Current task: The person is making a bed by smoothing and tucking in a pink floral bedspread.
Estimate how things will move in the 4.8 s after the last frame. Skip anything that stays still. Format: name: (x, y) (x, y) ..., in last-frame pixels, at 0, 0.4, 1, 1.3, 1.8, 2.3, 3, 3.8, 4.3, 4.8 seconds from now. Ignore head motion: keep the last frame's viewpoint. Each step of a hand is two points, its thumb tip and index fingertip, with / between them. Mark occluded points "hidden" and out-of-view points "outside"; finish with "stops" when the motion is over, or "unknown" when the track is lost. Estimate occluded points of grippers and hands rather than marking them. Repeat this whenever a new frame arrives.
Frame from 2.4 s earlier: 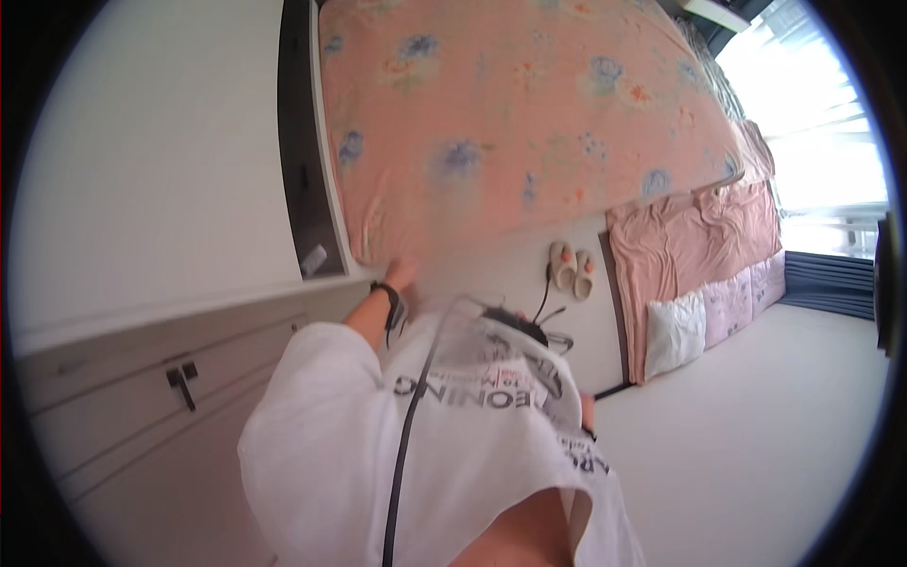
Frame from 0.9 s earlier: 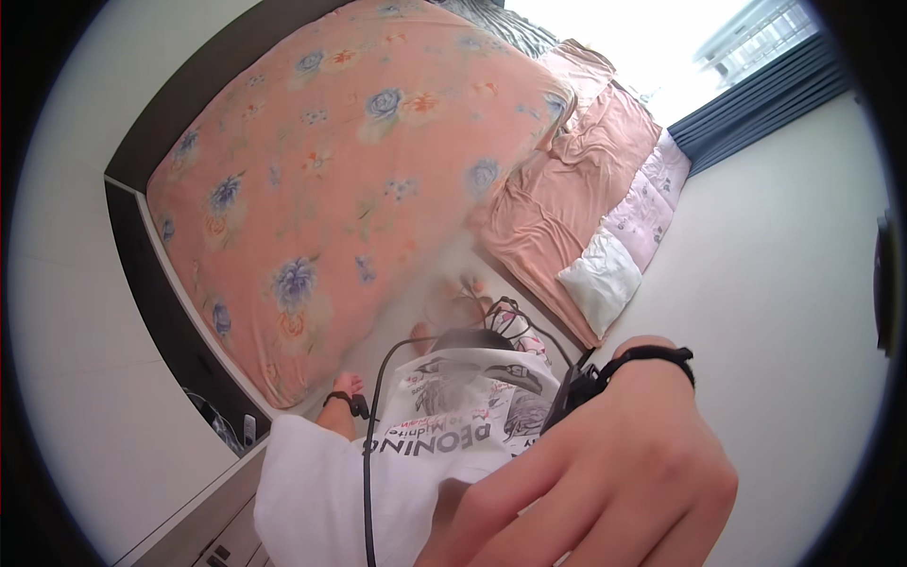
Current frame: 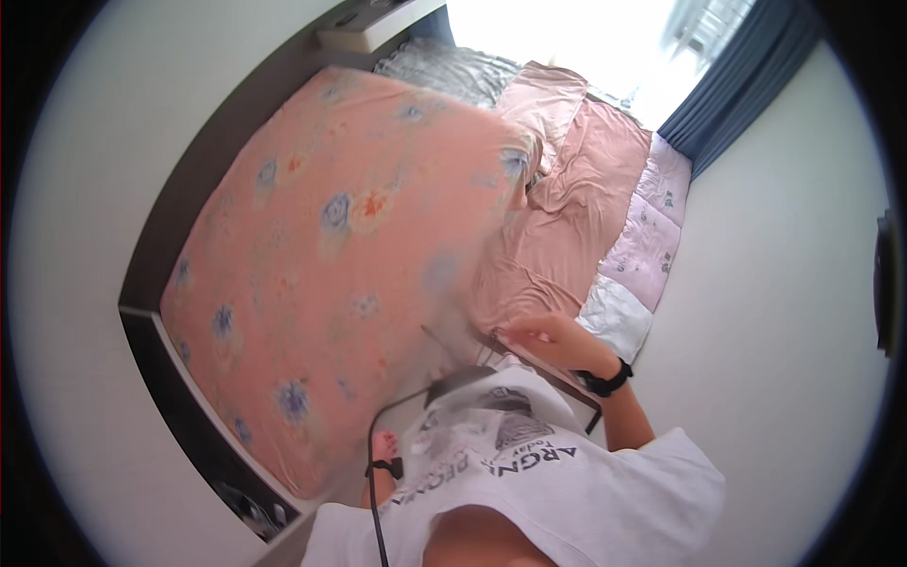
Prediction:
pink floral bedspread: (315, 241) (315, 241) (315, 241) (439, 143) (433, 150) (400, 146) (339, 244) stops
left hand: (385, 429)/(390, 431) (422, 304)/(424, 304) (502, 201)/(491, 194) (494, 205)/(485, 195) (495, 206)/(485, 195) (491, 218)/(482, 213) (499, 281)/(506, 284) (477, 211)/(483, 214) (509, 177)/(515, 180) (492, 125)/(499, 126)
right hand: (525, 343)/(510, 330) (615, 283)/(608, 284) (546, 142)/(549, 142) (528, 141)/(529, 141) (532, 138)/(533, 135) (514, 135)/(517, 139) (592, 160)/(593, 166) (575, 127)/(572, 132) (552, 110)/(551, 115) (517, 48)/(517, 50)

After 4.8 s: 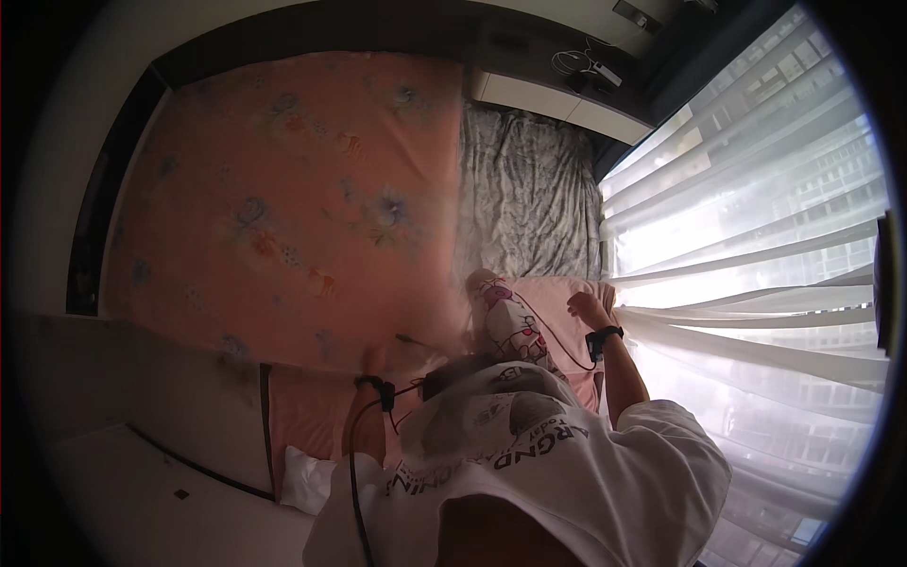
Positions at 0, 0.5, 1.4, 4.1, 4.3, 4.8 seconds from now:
pink floral bedspread: (276, 213) (276, 213) (284, 190) (314, 247) (287, 210) (290, 231)
left hand: (386, 339)/(388, 349) (446, 323)/(453, 328) (443, 275)/(440, 279) (446, 303)/(447, 309) (459, 301)/(454, 317) (464, 302)/(463, 306)
right hand: (565, 304)/(563, 305) (479, 157)/(481, 163) (450, 166)/(453, 160) (459, 195)/(459, 199) (467, 227)/(463, 228) (464, 232)/(466, 231)

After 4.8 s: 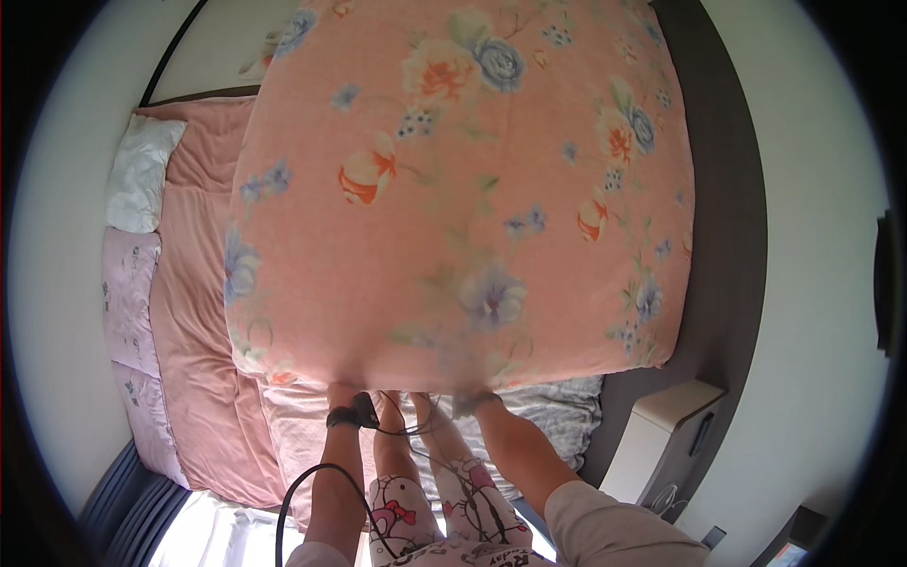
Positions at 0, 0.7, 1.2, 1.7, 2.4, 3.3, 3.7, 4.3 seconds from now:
pink floral bedspread: (468, 128) (452, 119) (471, 135) (449, 118) (476, 86) stops
left hand: (352, 389)/(347, 384) (235, 243)/(218, 236) (256, 222)/(231, 218) (251, 232)/(226, 229) (261, 227)/(235, 224) (243, 292)/(240, 298) (204, 359)/(208, 365) (122, 434)/(125, 433)
right hand: (452, 387)/(453, 388) (462, 181)/(472, 155) (416, 110)/(448, 97) (289, 106)/(295, 86) (207, 194)/(205, 168) (247, 230)/(257, 213) (224, 305)/(228, 295) unknown

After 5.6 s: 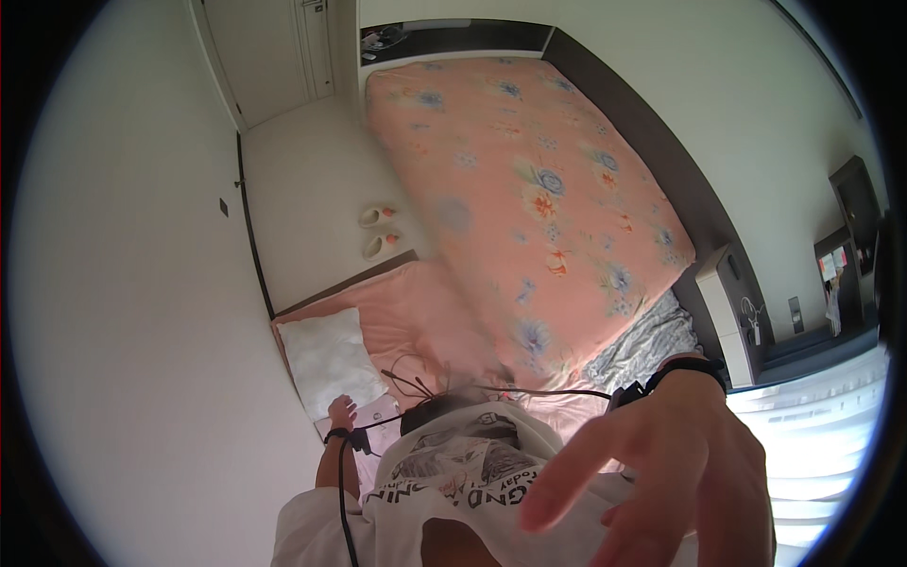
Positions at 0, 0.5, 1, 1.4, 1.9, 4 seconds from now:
pink floral bedspread: (536, 196) (536, 196) (536, 196) (536, 196) (536, 196) (481, 172)
left hand: (346, 394)/(347, 395) (283, 373)/(287, 374) (288, 246)/(291, 249) (300, 128)/(302, 128) (333, 103)/(332, 109) (363, 96)/(362, 99)
right hand: (629, 514)/outside (518, 92)/(539, 34) (422, 165)/(421, 153) (407, 232)/(408, 233) (398, 161)/(395, 167) (359, 162)/(356, 168)

